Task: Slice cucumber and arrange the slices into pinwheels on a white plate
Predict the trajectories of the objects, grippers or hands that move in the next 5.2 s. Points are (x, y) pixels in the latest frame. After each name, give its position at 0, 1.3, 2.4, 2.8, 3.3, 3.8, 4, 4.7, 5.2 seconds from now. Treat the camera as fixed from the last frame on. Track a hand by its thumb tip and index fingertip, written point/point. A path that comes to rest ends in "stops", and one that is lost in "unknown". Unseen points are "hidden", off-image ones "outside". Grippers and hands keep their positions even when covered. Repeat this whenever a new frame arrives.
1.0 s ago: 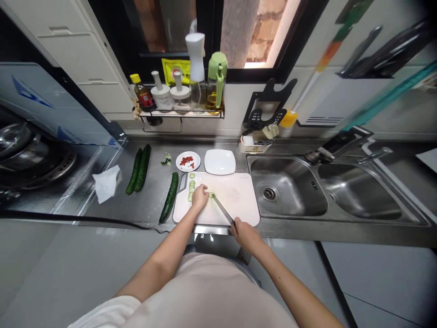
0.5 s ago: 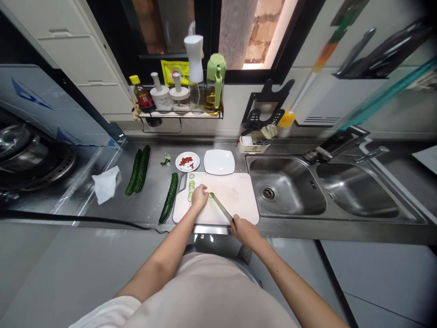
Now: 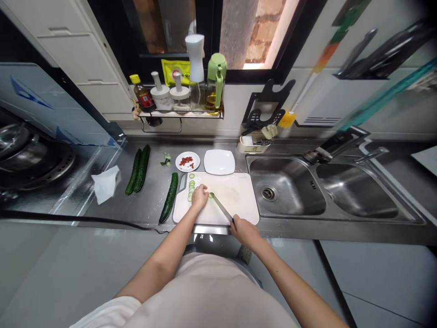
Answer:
kitchen knife with black handle: (226, 213) (227, 212) (229, 213) (238, 209) (241, 200) stops
thin cucumber slice: (212, 195) (212, 195) (211, 195) (212, 194) (212, 195) (212, 195) (212, 195) (191, 200) (191, 200)
left hand: (206, 193)/(206, 189) (206, 193)/(206, 189) (206, 193)/(207, 189) (208, 194)/(208, 190) (209, 195)/(209, 193) (209, 195)/(210, 194) (211, 195)/(211, 195) (188, 201)/(190, 198) (188, 193)/(188, 189)
right hand: (232, 222)/(233, 223) (233, 221)/(234, 221) (237, 222)/(239, 222) (241, 217)/(243, 221) (240, 206)/(243, 211) stops

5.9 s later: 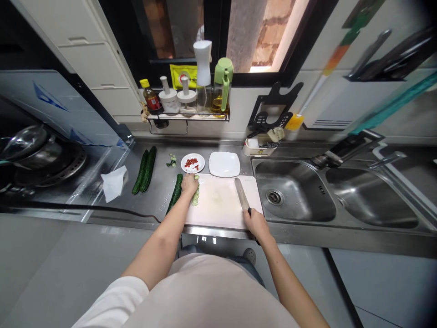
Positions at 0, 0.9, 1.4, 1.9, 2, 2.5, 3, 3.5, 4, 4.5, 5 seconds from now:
kitchen knife with black handle: (244, 201) (245, 202) (244, 202) (233, 213) (232, 213) (230, 213) (231, 213) (231, 213) (233, 211) stops
thin cucumber slice: (196, 178) (211, 196) stops
left hand: (196, 178)/(195, 176) (210, 193)/(214, 195) (213, 200)/(213, 195) (211, 196)/(212, 193) stops
right hand: (245, 210)/(248, 215) (245, 210)/(248, 215) (245, 210)/(247, 214) (240, 221)/(243, 225) (239, 222)/(242, 225) (238, 223)/(241, 226) (239, 223)/(242, 226) (239, 222)/(242, 226) (242, 220)/(245, 223) (240, 218)/(243, 219) (240, 218)/(242, 218)

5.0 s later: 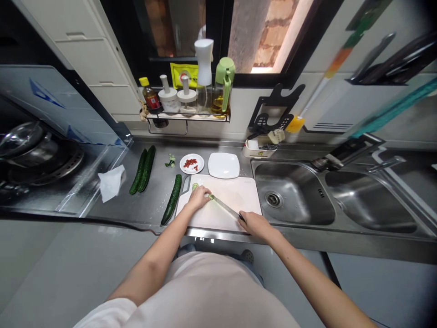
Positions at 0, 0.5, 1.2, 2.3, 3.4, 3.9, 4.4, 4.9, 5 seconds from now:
kitchen knife with black handle: (231, 211) (231, 211) (230, 212) (233, 210) (243, 222) (242, 222) (250, 212) (253, 210) (255, 208)
thin cucumber slice: (212, 197) (212, 196) (211, 196) (211, 196) (212, 196) (212, 197) (193, 205) stops
left hand: (210, 198)/(211, 194) (210, 197)/(209, 195) (210, 197)/(209, 196) (210, 197)/(209, 196) (211, 197)/(210, 194) (213, 197)/(212, 197) (194, 206)/(192, 207) (190, 206)/(190, 205) (190, 207)/(190, 206)
right hand: (239, 220)/(241, 220) (238, 219)/(240, 220) (238, 220)/(240, 219) (243, 213)/(242, 213) (246, 225)/(248, 225) (244, 228)/(248, 232) (251, 217)/(254, 218) (254, 211)/(256, 212) (255, 209)/(255, 211)

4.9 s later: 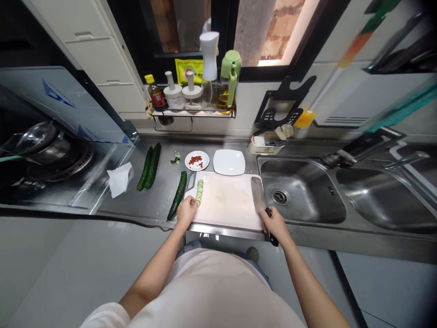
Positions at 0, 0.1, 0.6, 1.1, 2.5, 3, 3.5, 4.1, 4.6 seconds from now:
white square plate: (229, 162) (229, 162) (229, 162) (229, 162) (231, 163) (227, 184) (227, 192) stops
left hand: (196, 203)/(195, 202) (195, 203)/(195, 202) (201, 199)/(202, 197) (215, 183)/(211, 176) (217, 175)/(215, 171) (211, 198)/(210, 195) (212, 207)/(208, 204) (211, 209)/(208, 206) (198, 206)/(196, 205)
right hand: (260, 208)/(262, 210) (261, 207)/(261, 209) (261, 207)/(267, 207) (260, 203)/(266, 201) (241, 176)/(245, 173) (240, 198)/(247, 197) (241, 208)/(247, 206) stops

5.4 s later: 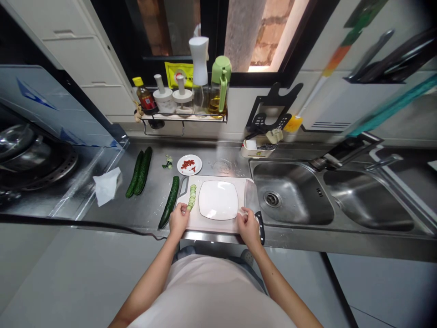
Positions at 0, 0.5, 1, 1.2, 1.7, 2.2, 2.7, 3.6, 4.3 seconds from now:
thin cucumber slice: (189, 208) (189, 210) (188, 210) (195, 207) (211, 204) (214, 200) (212, 196) (215, 193) (217, 185)
left hand: (187, 209)/(187, 207) (187, 211)/(187, 207) (188, 210)/(188, 207) (196, 206)/(194, 202) (213, 205)/(208, 196) (210, 196)/(212, 197) (214, 198)/(210, 190) (218, 196)/(215, 189) (217, 187)/(215, 181)
right hand: (239, 214)/(241, 209) (234, 214)/(234, 210) (233, 216)/(232, 212) (229, 212)/(227, 210) (215, 202)/(212, 199) (217, 199)/(215, 199) (217, 202)/(215, 201) (219, 197)/(218, 198) (220, 187)/(217, 189)

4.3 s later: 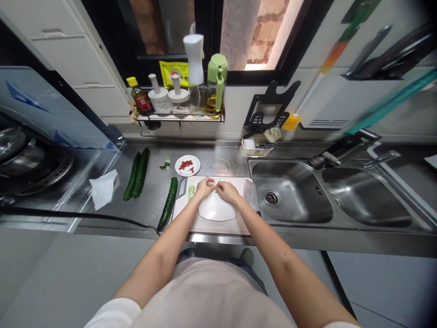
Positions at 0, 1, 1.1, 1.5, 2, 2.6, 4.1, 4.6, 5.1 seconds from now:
left hand: (216, 187)/(214, 181) (214, 186)/(213, 183) (213, 186)/(214, 183) (212, 185)/(215, 182) (213, 185)/(215, 182) (212, 185)/(214, 181) (209, 187)/(209, 184) (190, 203)/(189, 200) (190, 209)/(186, 209)
right hand: (218, 188)/(216, 189) (218, 191)/(217, 189) (217, 191)/(217, 189) (217, 191)/(217, 189) (218, 191)/(217, 189) (217, 191)/(217, 189) (220, 194)/(219, 191) (224, 205)/(222, 202) (224, 206)/(221, 203)

